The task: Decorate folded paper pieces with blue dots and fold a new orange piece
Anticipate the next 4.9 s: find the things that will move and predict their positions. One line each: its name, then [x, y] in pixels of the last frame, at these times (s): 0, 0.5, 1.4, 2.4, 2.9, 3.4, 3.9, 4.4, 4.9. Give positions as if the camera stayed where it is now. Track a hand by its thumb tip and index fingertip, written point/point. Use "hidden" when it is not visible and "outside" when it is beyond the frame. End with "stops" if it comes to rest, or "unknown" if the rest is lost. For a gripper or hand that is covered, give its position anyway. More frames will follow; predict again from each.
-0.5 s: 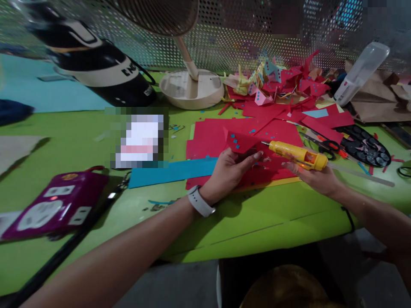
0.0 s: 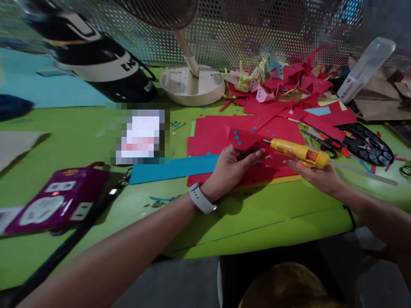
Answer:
red folded paper with blue dots: [245, 139] [245, 140] [244, 140] [245, 140] [244, 141] [240, 136] [235, 131] stops
yellow hot glue gun: hidden hidden [299, 153] [296, 157] [364, 127] [362, 144] [364, 152] stops
metal tweezers: hidden hidden hidden hidden [315, 157] [315, 157] [309, 155] [299, 152] [297, 128]
left hand: [269, 151]/[264, 149] [268, 152]/[263, 149] [268, 152]/[264, 149] [265, 152]/[260, 150] [264, 150]/[260, 149] [260, 145]/[257, 143] [254, 138]/[252, 136] stops

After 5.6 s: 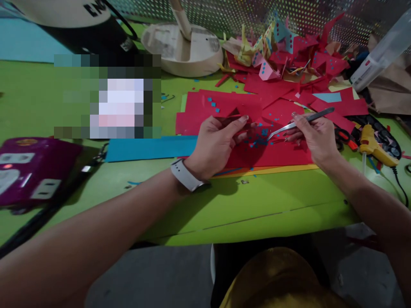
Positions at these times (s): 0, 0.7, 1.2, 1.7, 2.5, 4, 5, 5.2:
red folded paper with blue dots: [229, 107] [229, 107] [229, 107] [230, 106] [231, 106] [230, 107] [250, 126] [251, 127]
metal tweezers: [303, 121] [298, 122] [298, 123] [301, 121] [304, 119] [299, 122] [317, 115] [317, 115]
left hand: [249, 117]/[247, 119] [251, 119]/[248, 119] [252, 118]/[249, 120] [253, 118]/[249, 119] [253, 118]/[250, 119] [254, 119]/[251, 119] [271, 138]/[267, 133] [272, 140]/[268, 134]
right hand: [290, 112]/[289, 124] [286, 113]/[284, 125] [284, 115]/[283, 125] [289, 111]/[287, 123] [290, 110]/[287, 122] [287, 113]/[285, 125] [316, 100]/[303, 112] [314, 101]/[302, 113]

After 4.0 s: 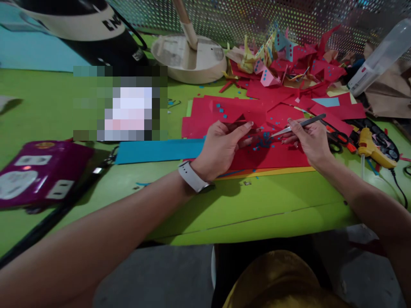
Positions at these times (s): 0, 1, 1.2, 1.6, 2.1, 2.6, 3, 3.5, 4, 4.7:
red folded paper with blue dots: [234, 112] [253, 130] [253, 130] [254, 131] [253, 130] [252, 128] [247, 125] [248, 125] [248, 124] [256, 130]
metal tweezers: [299, 126] [315, 119] [316, 119] [316, 120] [316, 120] [317, 120] [331, 111] [314, 117] [321, 113] [328, 123]
small blue paper dot: hidden [270, 128] [270, 129] [270, 129] [269, 128] [267, 127] [263, 122] [261, 121] [261, 121] [271, 131]
left hand: [256, 123]/[253, 123] [273, 141]/[269, 136] [274, 142]/[270, 137] [275, 143]/[270, 139] [274, 142]/[269, 138] [272, 140]/[269, 136] [268, 136]/[265, 133] [265, 135]/[263, 128] [267, 134]/[263, 129] [276, 145]/[273, 143]
right hand: [287, 117]/[285, 129] [315, 105]/[303, 117] [313, 106]/[302, 117] [310, 108]/[301, 118] [310, 108]/[302, 118] [310, 108]/[303, 120] [329, 97]/[318, 109] [302, 110]/[303, 117] [306, 107]/[307, 117] [313, 118]/[307, 122]

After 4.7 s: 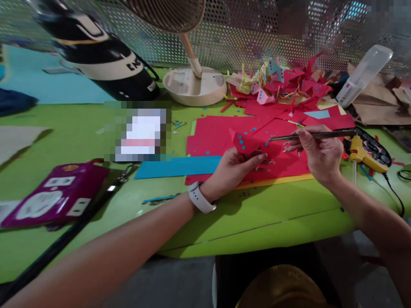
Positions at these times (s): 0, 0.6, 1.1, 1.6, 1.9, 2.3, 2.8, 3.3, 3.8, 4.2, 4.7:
metal tweezers: [313, 135] [311, 136] [310, 138] [312, 137] [312, 137] [312, 137] [312, 136] [313, 136] [317, 133] [294, 138] [292, 138]
left hand: [270, 157]/[269, 154] [270, 156]/[269, 153] [270, 156]/[270, 154] [270, 157]/[269, 156] [269, 156]/[267, 155] [269, 157]/[267, 154] [270, 157]/[266, 156] [269, 158]/[266, 158] [269, 159]/[267, 157] [274, 162]/[271, 158] [276, 166]/[274, 162]
right hand: [299, 133]/[295, 136] [298, 133]/[295, 137] [295, 136]/[294, 139] [300, 134]/[296, 137] [299, 133]/[296, 137] [299, 133]/[296, 136] [299, 133]/[295, 136] [298, 133]/[294, 136] [311, 128]/[300, 125] [272, 147]/[278, 138] [269, 148]/[274, 140]

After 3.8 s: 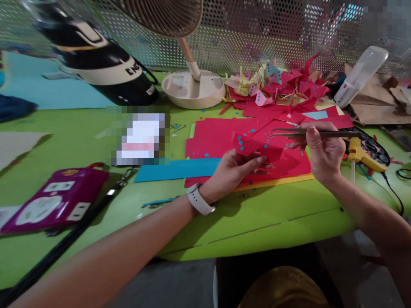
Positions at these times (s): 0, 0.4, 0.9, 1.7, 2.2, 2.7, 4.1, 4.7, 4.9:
red folded paper with blue dots: [252, 146] [255, 148] [257, 151] [246, 146] [243, 139] [248, 144] [246, 143] [240, 139] [240, 139]
metal tweezers: [315, 133] [292, 139] [290, 139] [291, 152] stops
left hand: [268, 160]/[266, 158] [272, 164]/[270, 159] [275, 168]/[273, 163] [266, 154]/[265, 155] [261, 151]/[260, 150] [263, 155]/[260, 156] [261, 153]/[260, 153] [258, 147]/[256, 148] [258, 147]/[256, 147]
right hand: [308, 129]/[298, 127] [271, 148]/[276, 139] [267, 150]/[272, 141] unknown

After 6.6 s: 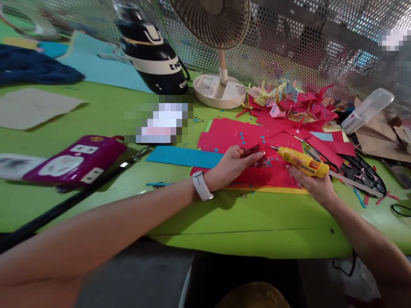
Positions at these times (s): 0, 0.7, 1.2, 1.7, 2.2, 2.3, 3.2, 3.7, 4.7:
yellow hot glue gun: [303, 163] [297, 163] [297, 163] [296, 164] [297, 163] [297, 163] [297, 164] [294, 168] [362, 180]
right hand: [285, 172]/[289, 167] [281, 174]/[284, 173] [281, 172]/[284, 173] [281, 172]/[282, 171] [282, 173]/[282, 170] [281, 173]/[282, 171] [282, 173]/[282, 171] [286, 174]/[293, 180] [355, 184]/[361, 173]

